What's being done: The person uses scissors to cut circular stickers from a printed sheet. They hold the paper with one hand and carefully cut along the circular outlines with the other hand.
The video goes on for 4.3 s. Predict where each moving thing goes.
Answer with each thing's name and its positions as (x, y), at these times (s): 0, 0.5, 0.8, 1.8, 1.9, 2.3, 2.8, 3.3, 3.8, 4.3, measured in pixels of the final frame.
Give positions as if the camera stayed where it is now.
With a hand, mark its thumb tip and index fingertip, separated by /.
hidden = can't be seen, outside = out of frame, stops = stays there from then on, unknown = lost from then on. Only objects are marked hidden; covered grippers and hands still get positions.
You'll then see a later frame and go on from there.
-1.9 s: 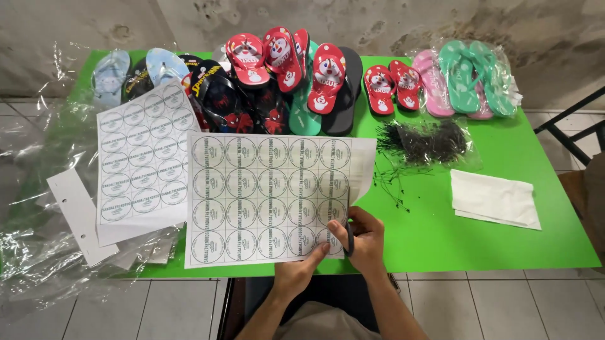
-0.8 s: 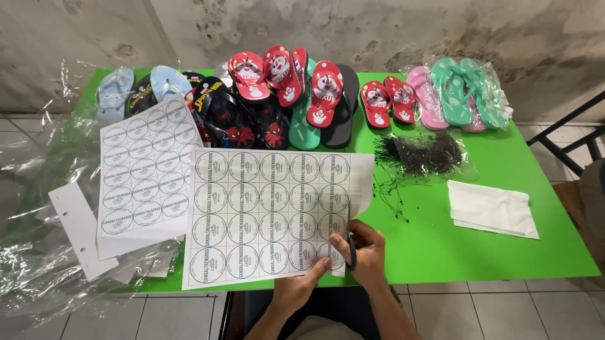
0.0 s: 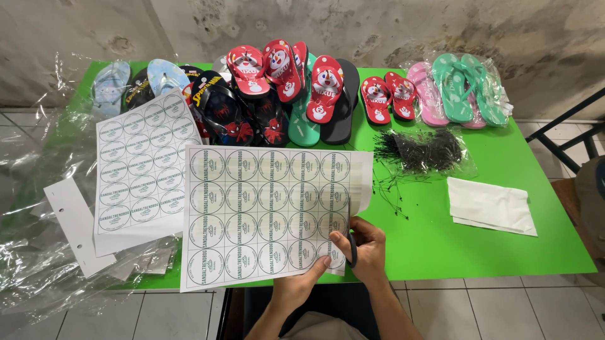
left hand: (328, 258)/(307, 226) (327, 260)/(313, 231) (326, 260)/(313, 233) (328, 259)/(313, 231) (328, 258)/(314, 231) (327, 261)/(312, 232) (327, 264)/(313, 235) stops

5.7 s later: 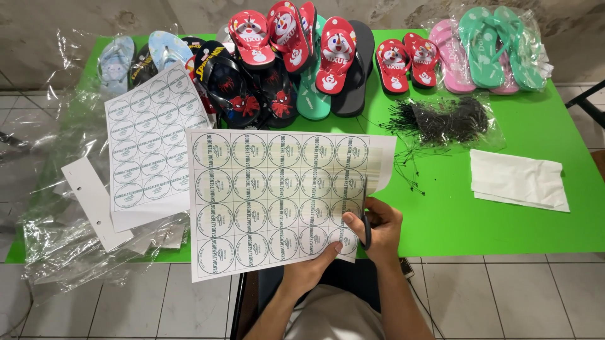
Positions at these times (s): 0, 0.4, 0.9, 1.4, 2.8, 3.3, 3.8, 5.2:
right hand: (344, 214)/(356, 221) (343, 214)/(352, 218) (343, 212)/(356, 220) (345, 212)/(358, 220) (344, 209)/(347, 204) (344, 210)/(348, 206) (344, 209)/(353, 215) (345, 209)/(349, 208)

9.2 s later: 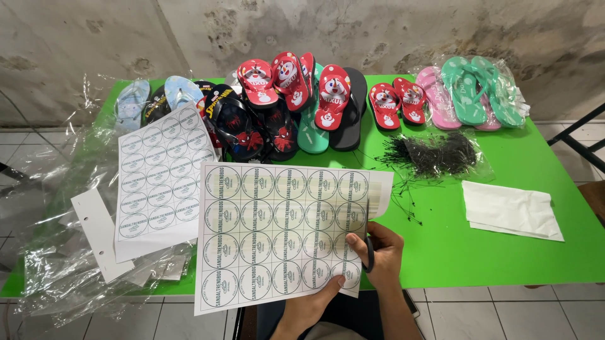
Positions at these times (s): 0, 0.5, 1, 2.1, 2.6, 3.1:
printed sheet of round stickers: (287, 233) (290, 230) (296, 177) (302, 175) (298, 174) (297, 187)
black-handled scissors: (369, 245) (372, 233) (373, 180) (375, 171) stops
left hand: (342, 276)/(322, 242) (349, 269)/(334, 235) (353, 217)/(337, 191) (356, 205)/(338, 182) (354, 205)/(329, 183) (353, 215)/(322, 196)
right hand: (347, 236)/(349, 232) (351, 226)/(351, 220) (355, 174)/(353, 173) (358, 165)/(359, 169) (356, 162)/(355, 161) (355, 165)/(353, 163)

